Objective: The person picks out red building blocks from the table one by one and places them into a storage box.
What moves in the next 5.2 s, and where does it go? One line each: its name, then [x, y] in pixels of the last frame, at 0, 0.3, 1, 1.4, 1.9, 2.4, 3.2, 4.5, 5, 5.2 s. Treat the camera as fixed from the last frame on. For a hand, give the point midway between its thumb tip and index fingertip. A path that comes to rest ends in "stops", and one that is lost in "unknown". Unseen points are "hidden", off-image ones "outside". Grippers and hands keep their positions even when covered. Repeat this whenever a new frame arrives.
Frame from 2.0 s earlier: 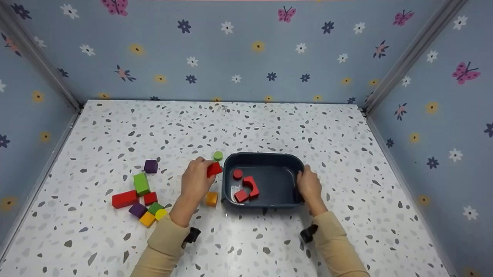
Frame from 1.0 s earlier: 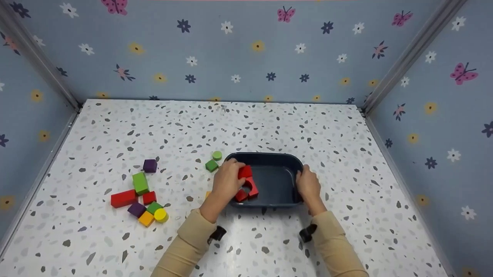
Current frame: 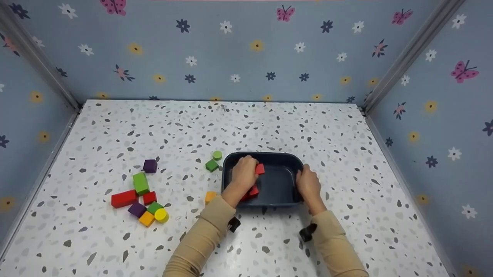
left hand: [252, 165] [253, 165] [253, 166] [255, 168] [254, 168] [254, 165] [253, 159] [206, 168] [177, 170] [163, 170]

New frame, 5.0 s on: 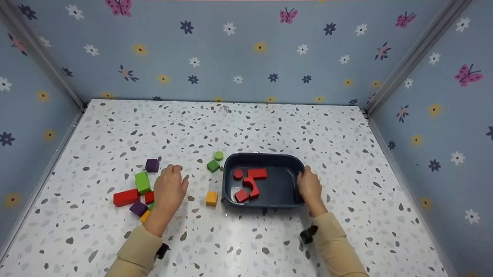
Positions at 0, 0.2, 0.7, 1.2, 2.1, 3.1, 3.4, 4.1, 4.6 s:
red rectangular block: [126, 198] [126, 198] [126, 198] [126, 198] [132, 194] [127, 193] [133, 191] [158, 187] [178, 188]
left hand: [178, 170] [165, 169] [135, 174] [123, 182] [126, 191] [123, 191] [127, 187] [154, 180] [174, 181]

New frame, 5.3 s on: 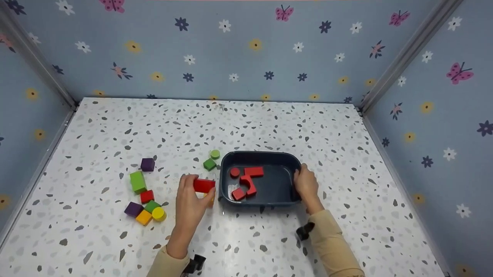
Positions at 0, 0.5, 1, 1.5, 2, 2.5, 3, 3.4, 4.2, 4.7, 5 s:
red rectangular block: [204, 185] [226, 183] [248, 180] [259, 183] [265, 183] [268, 188] [269, 191] [270, 191] [266, 188] stops
left hand: [201, 179] [224, 177] [245, 174] [255, 175] [261, 177] [263, 182] [262, 190] [263, 191] [265, 182] [260, 172] [252, 171]

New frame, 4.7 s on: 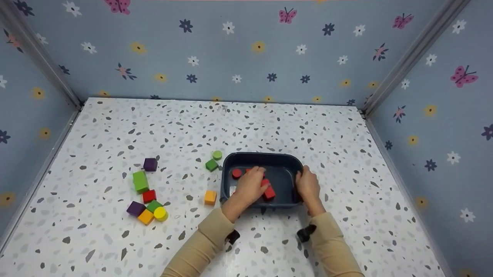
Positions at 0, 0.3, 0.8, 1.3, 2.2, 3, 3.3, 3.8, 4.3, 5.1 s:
left hand: [261, 174] [254, 172] [233, 168] [205, 172] [165, 182] [147, 185] stops

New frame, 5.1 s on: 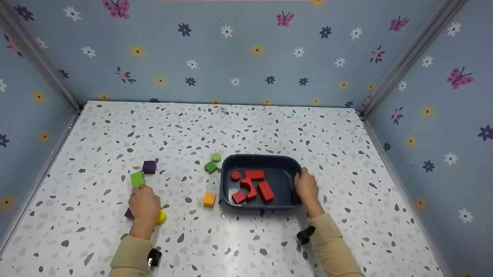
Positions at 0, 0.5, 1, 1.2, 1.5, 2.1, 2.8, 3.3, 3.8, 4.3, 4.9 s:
red cube: hidden [156, 192] [167, 188] [174, 187] [184, 186] [208, 184] [239, 183] [254, 181] hidden hidden hidden
left hand: [144, 190] [149, 189] [161, 184] [170, 182] [180, 181] [204, 178] [234, 177] [248, 177] [260, 178] [269, 179] [277, 182]

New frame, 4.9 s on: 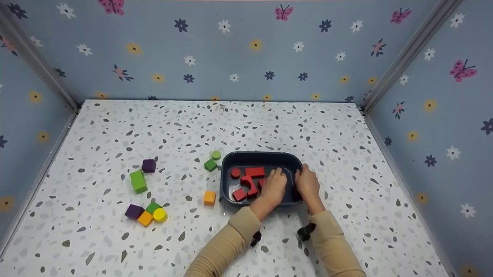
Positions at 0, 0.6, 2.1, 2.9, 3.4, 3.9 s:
left hand: [278, 179] [278, 180] [273, 168] [222, 166] [202, 172] [190, 177]

